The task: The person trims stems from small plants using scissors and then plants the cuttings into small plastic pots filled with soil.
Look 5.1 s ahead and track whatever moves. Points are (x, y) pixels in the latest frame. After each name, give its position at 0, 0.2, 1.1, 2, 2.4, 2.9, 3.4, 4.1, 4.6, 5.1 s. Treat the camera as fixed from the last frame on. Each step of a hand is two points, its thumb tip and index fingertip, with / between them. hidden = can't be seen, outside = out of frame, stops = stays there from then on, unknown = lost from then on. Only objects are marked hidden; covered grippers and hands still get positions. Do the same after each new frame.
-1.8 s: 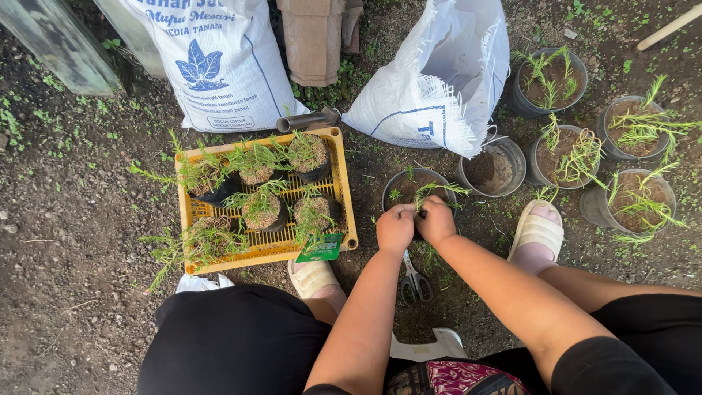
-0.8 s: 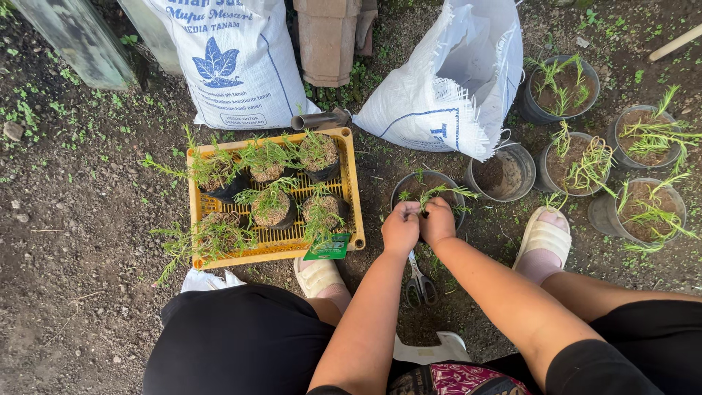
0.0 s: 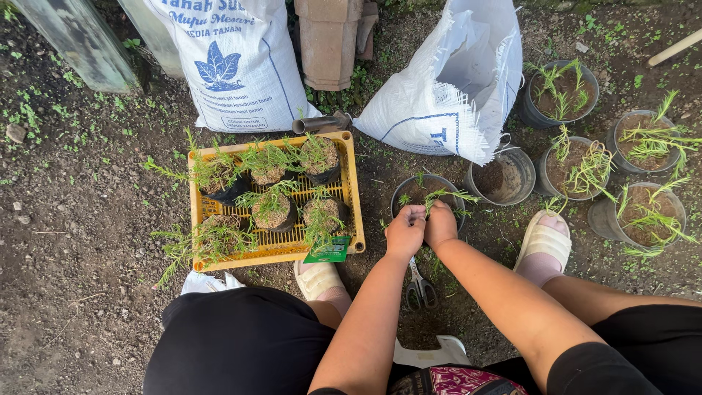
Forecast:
left hand: (421, 219)/(422, 210) (421, 220)/(421, 208) (414, 220)/(420, 203) (415, 217)/(418, 199) (417, 217)/(419, 199) (417, 219)/(419, 201) (414, 218)/(416, 201) (399, 214)/(402, 204) stops

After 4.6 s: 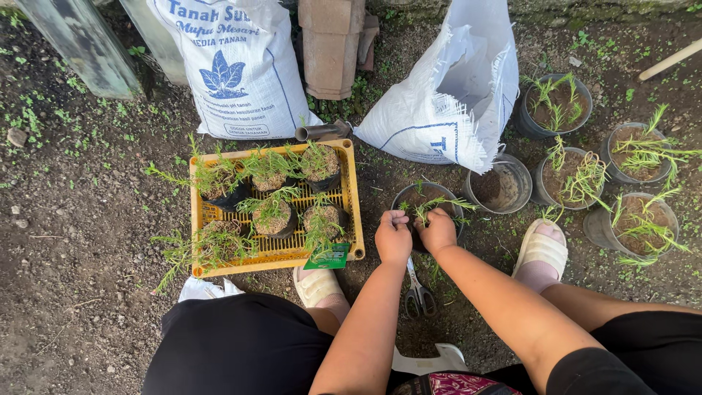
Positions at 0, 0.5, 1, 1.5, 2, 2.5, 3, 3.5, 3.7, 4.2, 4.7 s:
right hand: (417, 223)/(423, 221) (419, 228)/(422, 221) (419, 241)/(427, 219) (424, 231)/(427, 220) (419, 227)/(427, 218) (420, 226)/(425, 222) (417, 222)/(427, 222) (420, 231)/(428, 223) stops

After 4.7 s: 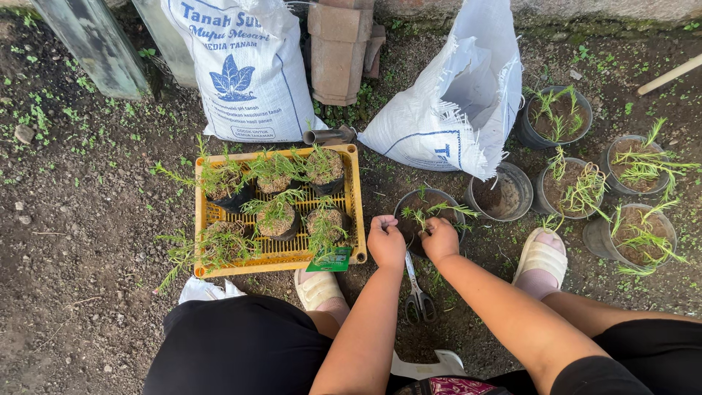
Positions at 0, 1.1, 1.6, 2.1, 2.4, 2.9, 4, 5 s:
right hand: (421, 234)/(427, 223) (416, 256)/(406, 232) (407, 254)/(399, 225) (400, 251)/(397, 221) (401, 249)/(398, 220) (403, 258)/(399, 229) (425, 264)/(419, 240) (469, 227)/(469, 224)

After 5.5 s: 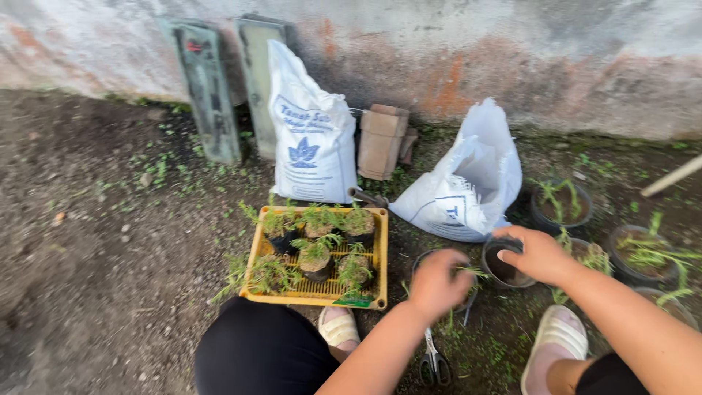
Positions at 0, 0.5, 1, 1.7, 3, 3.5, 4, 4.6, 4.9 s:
left hand: (471, 274)/(465, 259) (378, 196)/(371, 183) (375, 188)/(373, 178) (413, 270)/(413, 263) (415, 280)/(413, 274) stops
right hand: (503, 257)/(499, 233) (495, 263)/(490, 249) (507, 262)/(500, 248) (512, 282)/(506, 269) (436, 277)/(444, 278) (438, 283)/(443, 277) (443, 286)/(445, 282) (431, 285)/(430, 276) (434, 284)/(432, 267)

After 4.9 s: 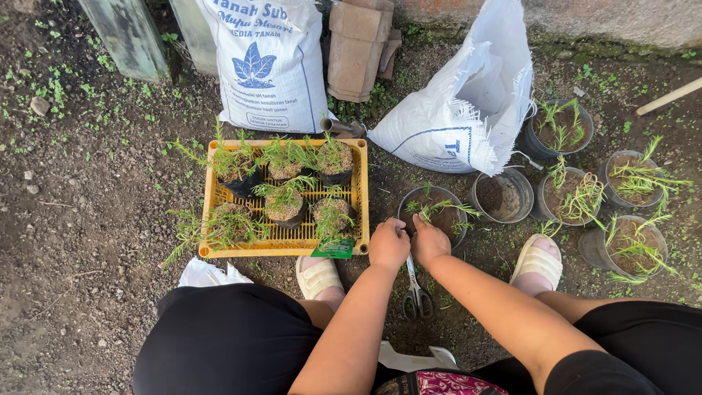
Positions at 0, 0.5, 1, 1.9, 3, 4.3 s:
right hand: (418, 235)/(416, 215) (411, 235)/(411, 212) (412, 234)/(412, 216) (438, 243)/(433, 229) (440, 229)/(448, 209) (448, 225)/(449, 218)

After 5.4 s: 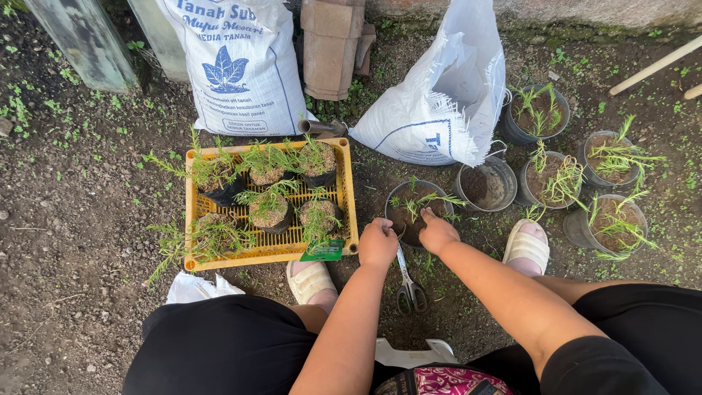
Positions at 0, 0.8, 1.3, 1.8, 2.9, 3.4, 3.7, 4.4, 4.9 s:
left hand: (390, 232)/(389, 226) (390, 232)/(388, 225) (389, 226)/(384, 221) (395, 226)/(394, 220) (386, 216)/(381, 213) (381, 209)/(378, 214) (383, 205)/(376, 199) (401, 206)/(396, 191) (198, 176)/(193, 170)
right hand: (428, 230)/(426, 208) (427, 234)/(419, 218) (428, 232)/(429, 223) (423, 228)/(426, 227) (434, 230)/(432, 225) (430, 239)/(431, 233) (446, 234)/(451, 231) (401, 209)/(400, 210) (355, 250)/(352, 256)

